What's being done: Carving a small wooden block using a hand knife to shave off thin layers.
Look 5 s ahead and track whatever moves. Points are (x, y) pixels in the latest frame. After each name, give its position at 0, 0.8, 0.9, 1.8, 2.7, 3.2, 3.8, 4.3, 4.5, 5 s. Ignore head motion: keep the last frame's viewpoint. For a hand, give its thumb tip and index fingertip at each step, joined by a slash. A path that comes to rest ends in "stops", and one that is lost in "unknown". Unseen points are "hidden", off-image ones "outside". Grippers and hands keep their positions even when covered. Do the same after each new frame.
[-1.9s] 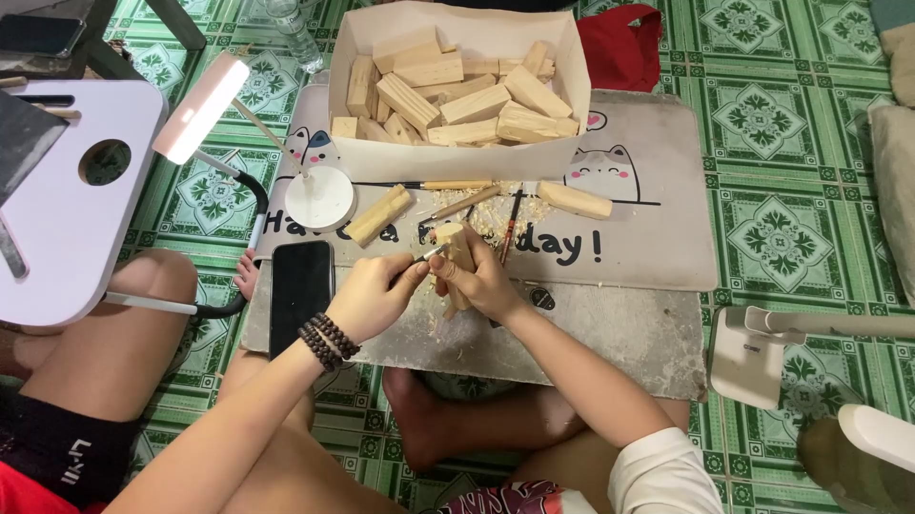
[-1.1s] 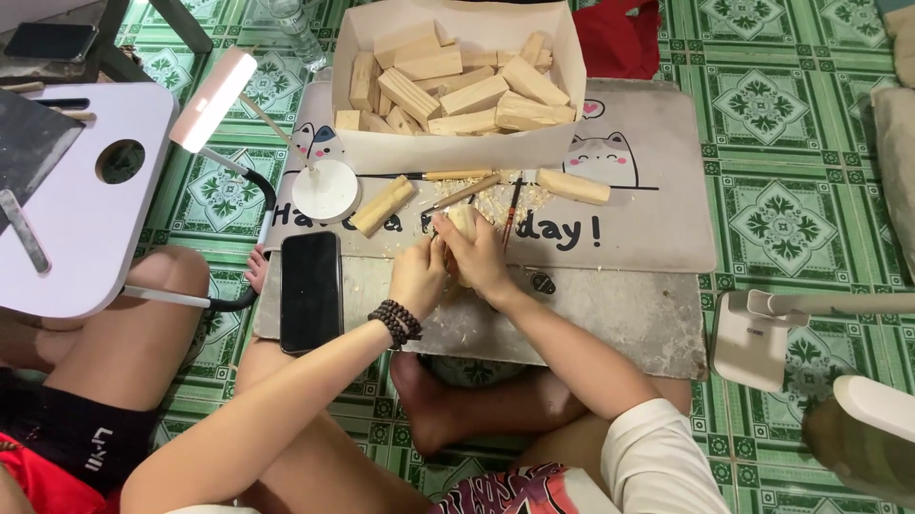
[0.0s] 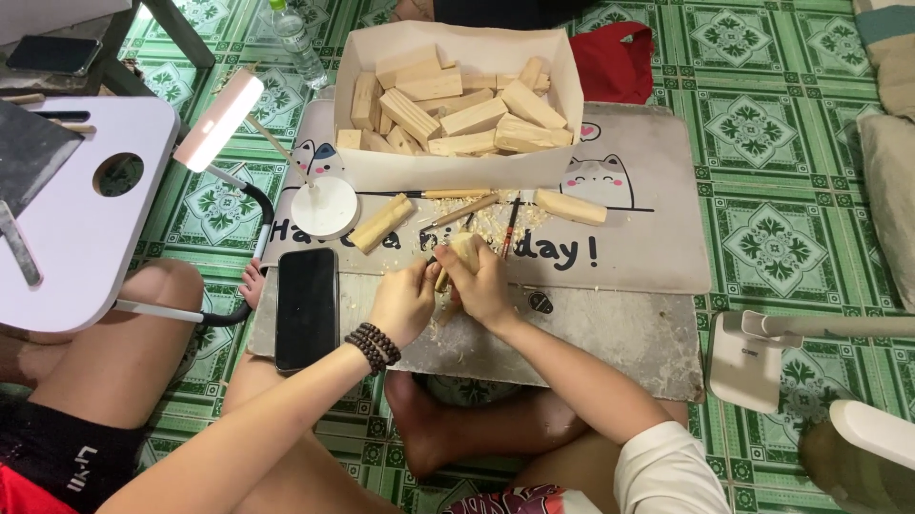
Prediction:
left hand: (437, 264)/(428, 287) (423, 269)/(412, 284) (420, 266)/(409, 282) (419, 273)/(407, 288) (429, 264)/(416, 281) (412, 274)/(399, 288) (419, 277)/(406, 287) (430, 267)/(421, 281) (428, 264)/(416, 278) (420, 270)/(415, 280)
right hand: (439, 249)/(458, 267) (432, 269)/(443, 232) (432, 267)/(440, 232) (427, 265)/(440, 244) (435, 251)/(443, 256) (422, 266)/(439, 257) (427, 264)/(445, 263) (432, 253)/(443, 265) (432, 251)/(444, 261) (429, 258)/(446, 246)

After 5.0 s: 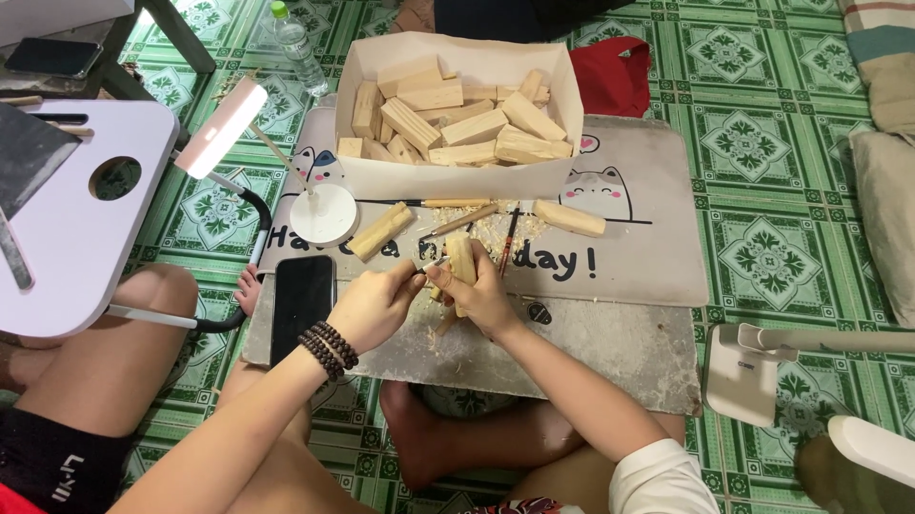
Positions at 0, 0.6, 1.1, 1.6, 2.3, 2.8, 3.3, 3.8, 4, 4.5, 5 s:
right hand: (428, 267)/(445, 255) (431, 272)/(441, 259) (431, 275)/(447, 264) (429, 272)/(444, 270) (428, 264)/(443, 270) (426, 276)/(443, 267) (432, 274)/(448, 269) (429, 271)/(444, 275) stops

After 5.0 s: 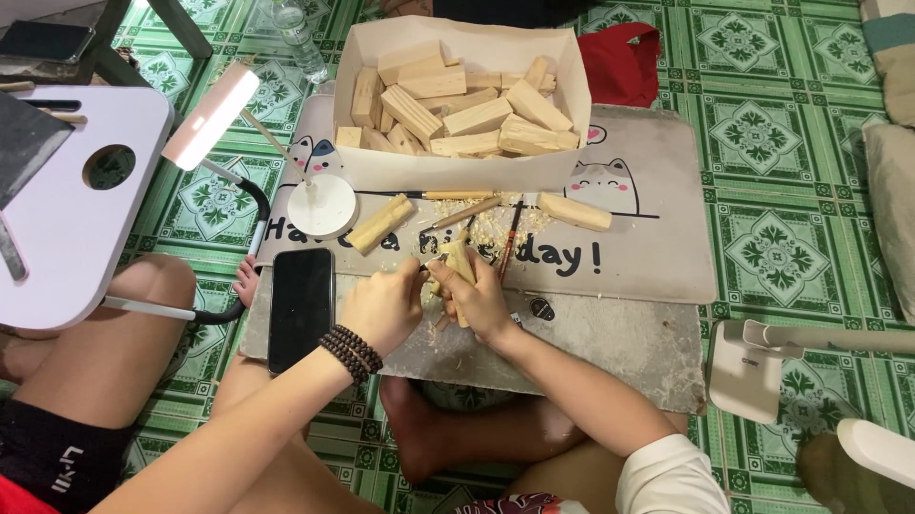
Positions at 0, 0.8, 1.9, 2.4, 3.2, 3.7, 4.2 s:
left hand: (424, 278)/(410, 288) (418, 259)/(409, 282) (424, 278)/(407, 290) stops
right hand: (430, 260)/(444, 272) (432, 257)/(441, 265) (436, 265)/(442, 247) (437, 263)/(442, 246) (430, 268)/(444, 252) (432, 270)/(447, 257) (437, 259)/(445, 271)

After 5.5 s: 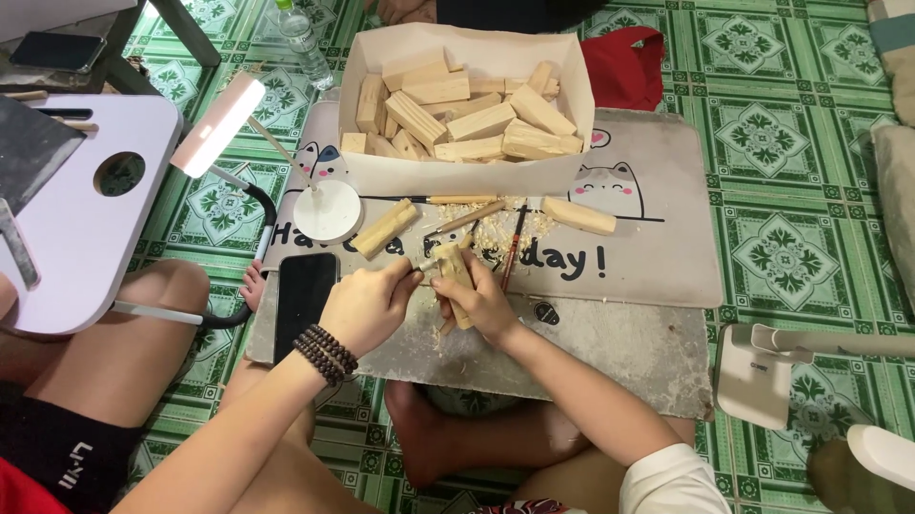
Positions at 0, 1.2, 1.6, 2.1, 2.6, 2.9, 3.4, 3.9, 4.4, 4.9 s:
left hand: (415, 276)/(404, 291) (413, 283)/(398, 295) (415, 285)/(399, 292) (410, 287)/(398, 295) (417, 285)/(404, 291) (427, 281)/(412, 290) (437, 279)/(425, 283) (438, 272)/(426, 285) (432, 281)/(423, 290) (441, 279)/(432, 288)
right hand: (430, 279)/(434, 273) (425, 278)/(440, 265) (424, 276)/(432, 268) (420, 279)/(433, 275) (422, 272)/(435, 278) (434, 269)/(446, 277) (435, 260)/(445, 274) (446, 256)/(453, 268) stops

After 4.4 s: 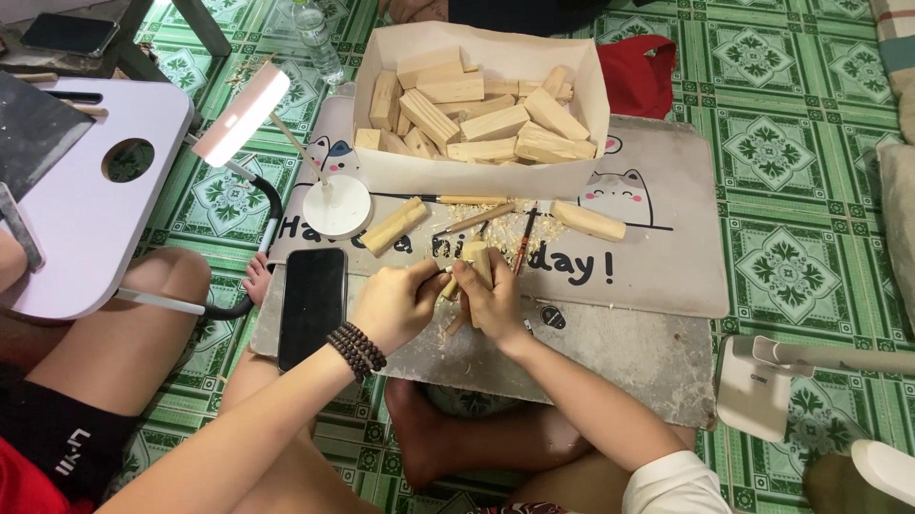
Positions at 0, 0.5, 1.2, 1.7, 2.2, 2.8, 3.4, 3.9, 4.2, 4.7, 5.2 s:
right hand: (455, 256)/(464, 272) (456, 253)/(463, 275) (463, 247)/(467, 269) (457, 259)/(462, 254) (451, 265)/(461, 252) (450, 265)/(455, 250) (454, 260)/(458, 268) (458, 258)/(463, 258) (448, 266)/(455, 258) (451, 260)/(458, 271) (456, 260)/(466, 257)

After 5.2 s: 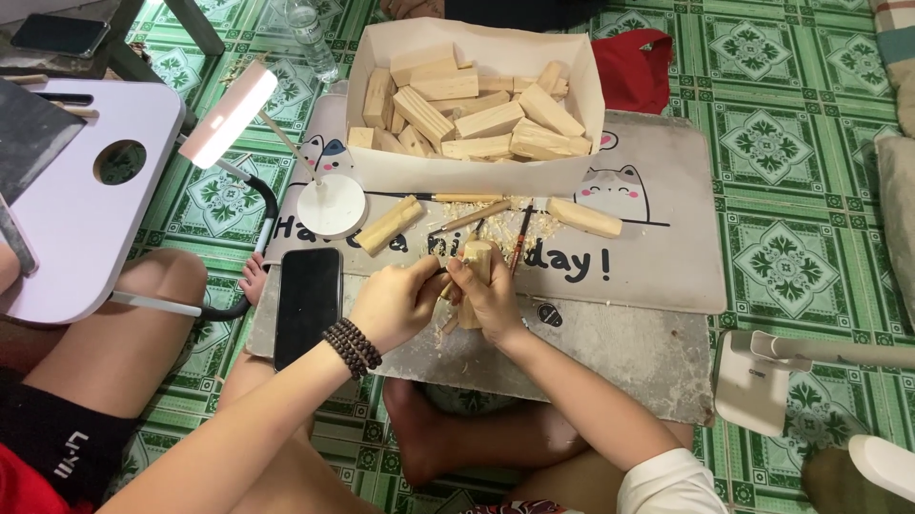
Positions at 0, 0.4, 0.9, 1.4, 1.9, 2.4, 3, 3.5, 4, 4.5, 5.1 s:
small wooden block: (475, 273) (467, 276) (517, 310) (469, 280) (463, 280) (462, 279) (469, 270) (454, 282) (448, 281) (454, 296) (455, 280)
carving knife with dark handle: (439, 270) (438, 273) (496, 272) (440, 265) (428, 264) (430, 270) (444, 260) (423, 245) (436, 246) (442, 260) (417, 245)
left hand: (444, 279)/(430, 289) (442, 281)/(430, 285) (495, 284)/(486, 283) (438, 274)/(437, 271) (430, 271)/(422, 281) (430, 280)/(418, 286) (448, 266)/(450, 283) (441, 262)/(429, 241) (432, 260)/(421, 257) (420, 261)/(423, 259) (418, 258)/(416, 240)
right hand: (451, 258)/(461, 254) (444, 259)/(451, 262) (525, 271)/(529, 270) (459, 266)/(464, 249) (454, 265)/(457, 245) (439, 264)/(446, 253) (450, 252)/(460, 257) (441, 282)/(444, 246) (426, 279)/(440, 252) (442, 273)/(445, 243) (446, 260)/(449, 241)

